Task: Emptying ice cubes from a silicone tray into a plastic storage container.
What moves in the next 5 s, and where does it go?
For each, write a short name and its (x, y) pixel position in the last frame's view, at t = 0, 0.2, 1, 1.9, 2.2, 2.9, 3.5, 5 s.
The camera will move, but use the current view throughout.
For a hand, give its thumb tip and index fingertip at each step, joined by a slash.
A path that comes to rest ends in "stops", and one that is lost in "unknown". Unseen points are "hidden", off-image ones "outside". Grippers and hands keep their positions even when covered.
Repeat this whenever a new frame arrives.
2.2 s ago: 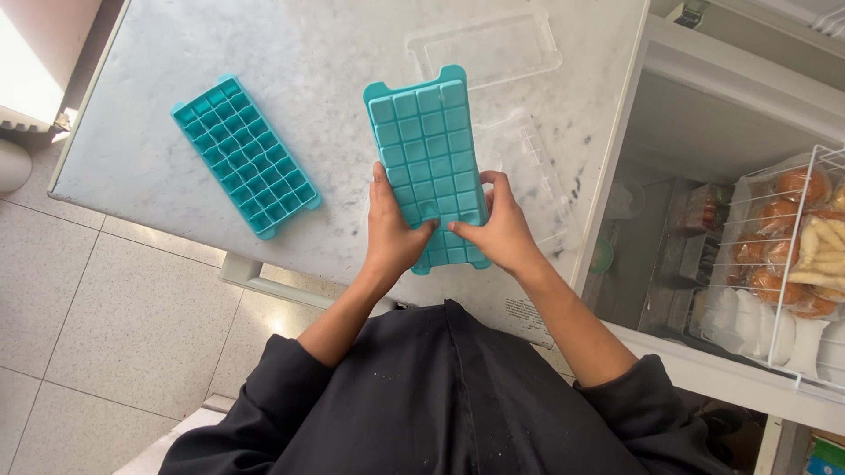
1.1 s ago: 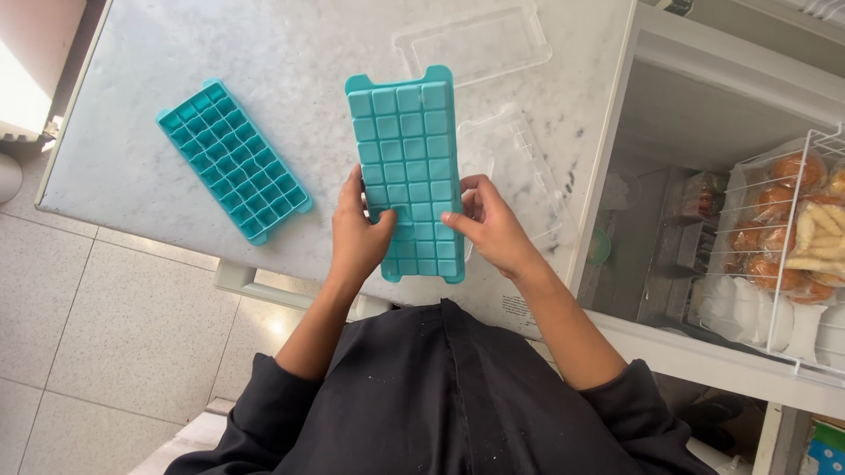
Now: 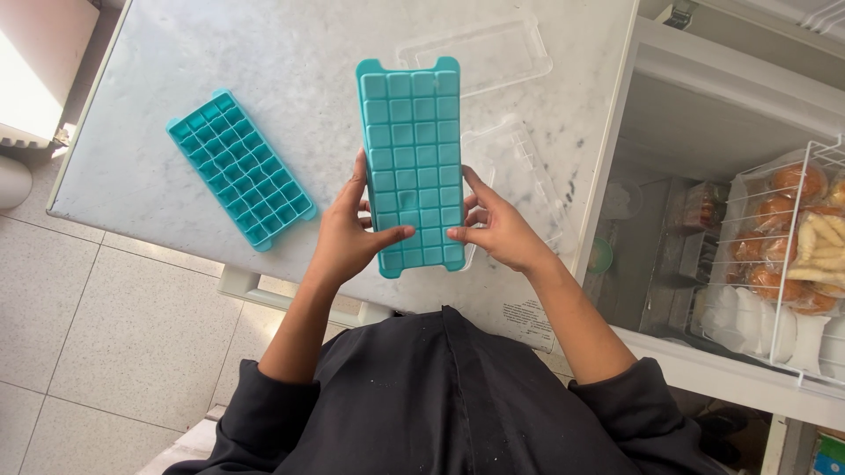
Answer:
teal silicone ice cube tray: (413, 168) (404, 162) (417, 159) (399, 142) (391, 140) (398, 133) (390, 138) (433, 226)
left hand: (415, 228)/(361, 151) (408, 237)/(354, 156) (408, 236)/(364, 147) (423, 229)/(378, 207) (425, 220)/(376, 204) (420, 208)/(376, 186) (417, 221)/(385, 207) (385, 182)/(399, 196)
right hand: (448, 236)/(467, 167) (445, 232)/(464, 165) (436, 249)/(465, 172) (442, 237)/(470, 145) (439, 225)/(463, 148) (433, 222)/(457, 155) (449, 214)/(449, 156) (547, 205)/(506, 155)

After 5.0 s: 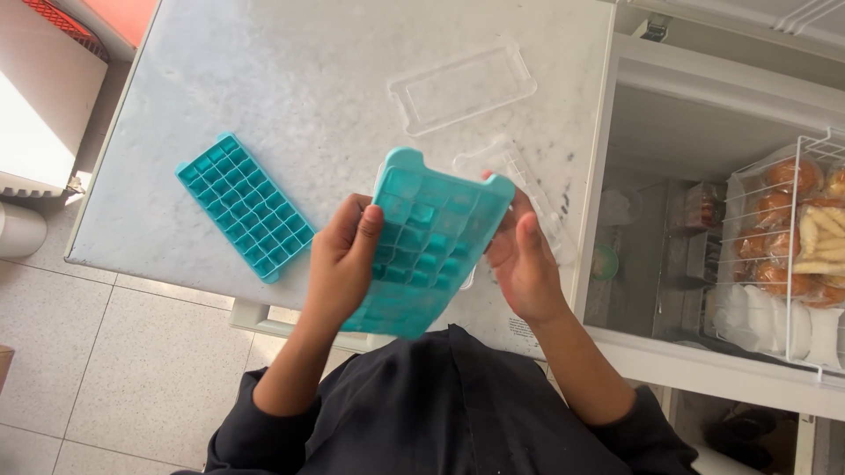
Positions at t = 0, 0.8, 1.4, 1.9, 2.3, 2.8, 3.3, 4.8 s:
teal silicone ice cube tray: (425, 247) (459, 288) (450, 289) (424, 264) (401, 244) (377, 146) (407, 181) (421, 161)
left hand: (377, 209)/(392, 220) (391, 233)/(438, 245) (418, 194)/(427, 236) (360, 184)/(387, 202) (318, 173)/(343, 186) (268, 132)/(315, 111) (298, 120)/(330, 156) (431, 189)/(376, 158)
right hand: (529, 220)/(490, 175) (511, 186)/(490, 235) (469, 193)/(463, 234) (430, 179)/(419, 192) (450, 277)/(461, 246) (477, 233)/(490, 195) (488, 149)/(465, 108) (492, 137)/(458, 116)

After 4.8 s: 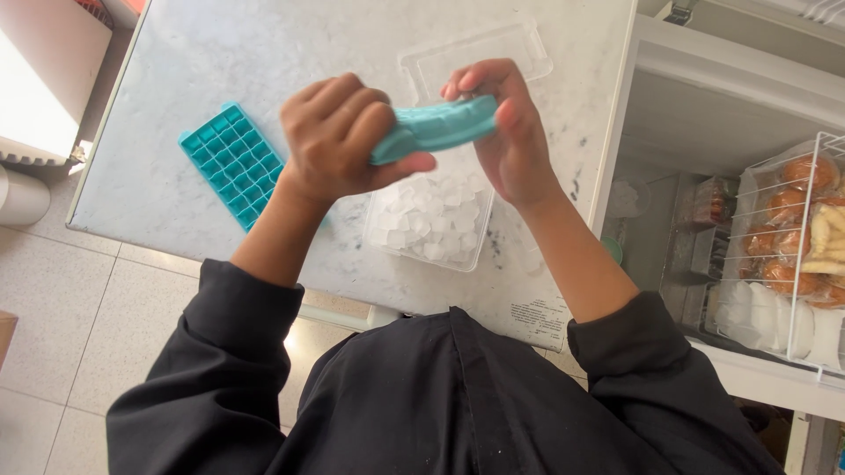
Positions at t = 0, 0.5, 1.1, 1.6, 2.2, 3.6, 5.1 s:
teal silicone ice cube tray: (429, 132) (427, 133) (432, 209) (465, 251) (481, 246) (470, 247) (467, 254)
left hand: (438, 162)/(383, 128) (429, 152)/(366, 132) (356, 70)/(410, 107) (402, 155)/(430, 160) (441, 197)/(434, 204) (408, 181)/(411, 197) (436, 207)/(399, 206)
right hand: (504, 106)/(469, 86) (491, 131)/(473, 100) (482, 162)/(443, 114) (480, 201)/(472, 204) (492, 222)/(515, 202) (463, 225)/(493, 206) (471, 182)/(476, 191)

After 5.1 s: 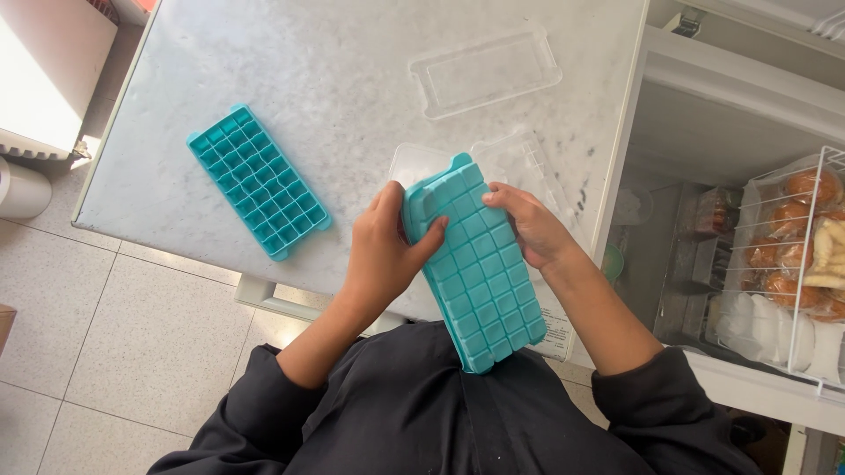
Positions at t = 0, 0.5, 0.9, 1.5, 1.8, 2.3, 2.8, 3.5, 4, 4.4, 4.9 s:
teal silicone ice cube tray: (475, 264) (470, 262) (472, 246) (474, 242) (471, 252) (477, 259) (468, 259) (430, 240) (475, 243) (462, 264) (450, 229)
left hand: (446, 216)/(409, 214) (444, 218)/(414, 215) (467, 204)/(413, 184) (474, 199)/(412, 167) (452, 176)/(419, 170) (444, 186)/(419, 176) (438, 184)/(417, 176) (392, 183)/(388, 160) (340, 332)/(363, 269) (400, 241)/(385, 203) (408, 160)/(416, 200)
right hand: (481, 191)/(485, 200) (466, 192)/(474, 208) (479, 189)/(493, 204) (501, 155)/(493, 188) (479, 161)/(485, 174) (458, 166)/(476, 177) (456, 170)/(477, 188) (475, 276)/(466, 245) (561, 234)/(572, 242) (527, 263)/(517, 276) (500, 248)/(560, 155)

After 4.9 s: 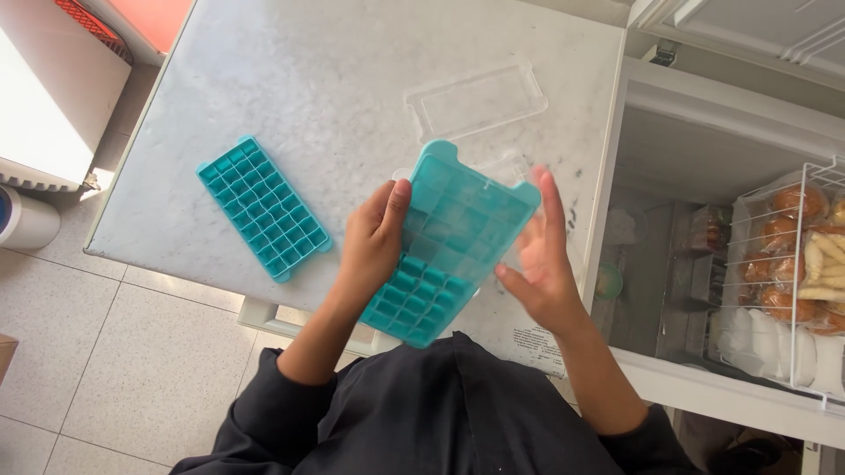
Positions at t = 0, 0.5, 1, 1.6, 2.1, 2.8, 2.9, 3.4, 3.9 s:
teal silicone ice cube tray: (446, 247) (461, 275) (480, 302) (499, 338) (469, 283) (467, 269) (474, 277) (464, 241) (474, 224)
left hand: (405, 182)/(413, 220) (467, 242)/(444, 247) (459, 345)/(455, 324) (473, 408)/(443, 376) (467, 258)/(460, 260) (416, 218)/(450, 242) (414, 220)/(452, 248) (418, 156)/(440, 203) (418, 110)/(441, 160)
right hand: (494, 264)/(546, 175) (488, 200)/(485, 209) (469, 234)/(507, 269) (478, 261)/(500, 302) (480, 214)/(476, 168) (556, 250)/(490, 251) (552, 287)/(491, 265) (535, 196)/(488, 216) (554, 122)/(495, 153)

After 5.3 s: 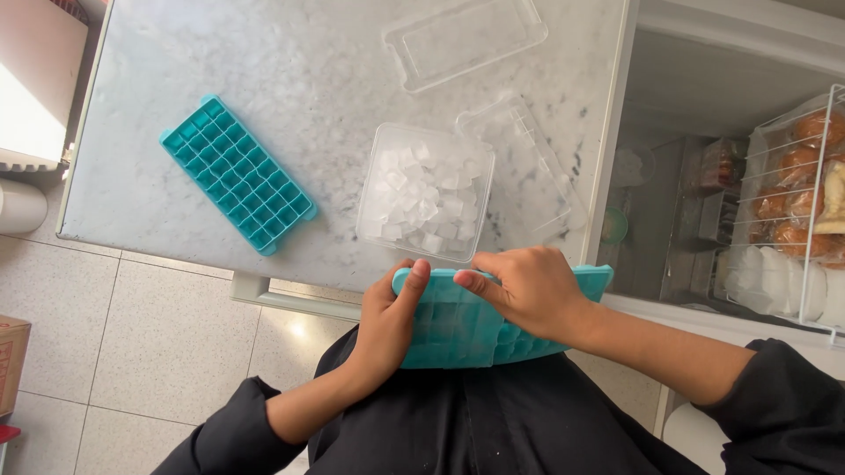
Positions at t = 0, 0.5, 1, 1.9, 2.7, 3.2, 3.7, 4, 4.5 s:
teal silicone ice cube tray: (495, 317) (488, 309) (511, 256) (416, 261) (432, 284) (429, 271) (425, 251) (427, 229) (444, 123)
left hand: (426, 260)/(429, 301) (418, 268)/(424, 265) (401, 264)/(436, 274) (402, 308)/(410, 250) (409, 312)/(409, 277) (412, 307)/(400, 265) (377, 266)/(404, 287) (381, 243)/(401, 288) (400, 118)/(416, 159)
right hand: (459, 276)/(494, 286) (471, 292)/(469, 236) (607, 330)/(529, 249) (444, 318)/(433, 262) (419, 319)/(433, 272) (412, 311)/(435, 258) (460, 252)/(449, 264) (482, 252)/(456, 224) (499, 145)/(467, 140)

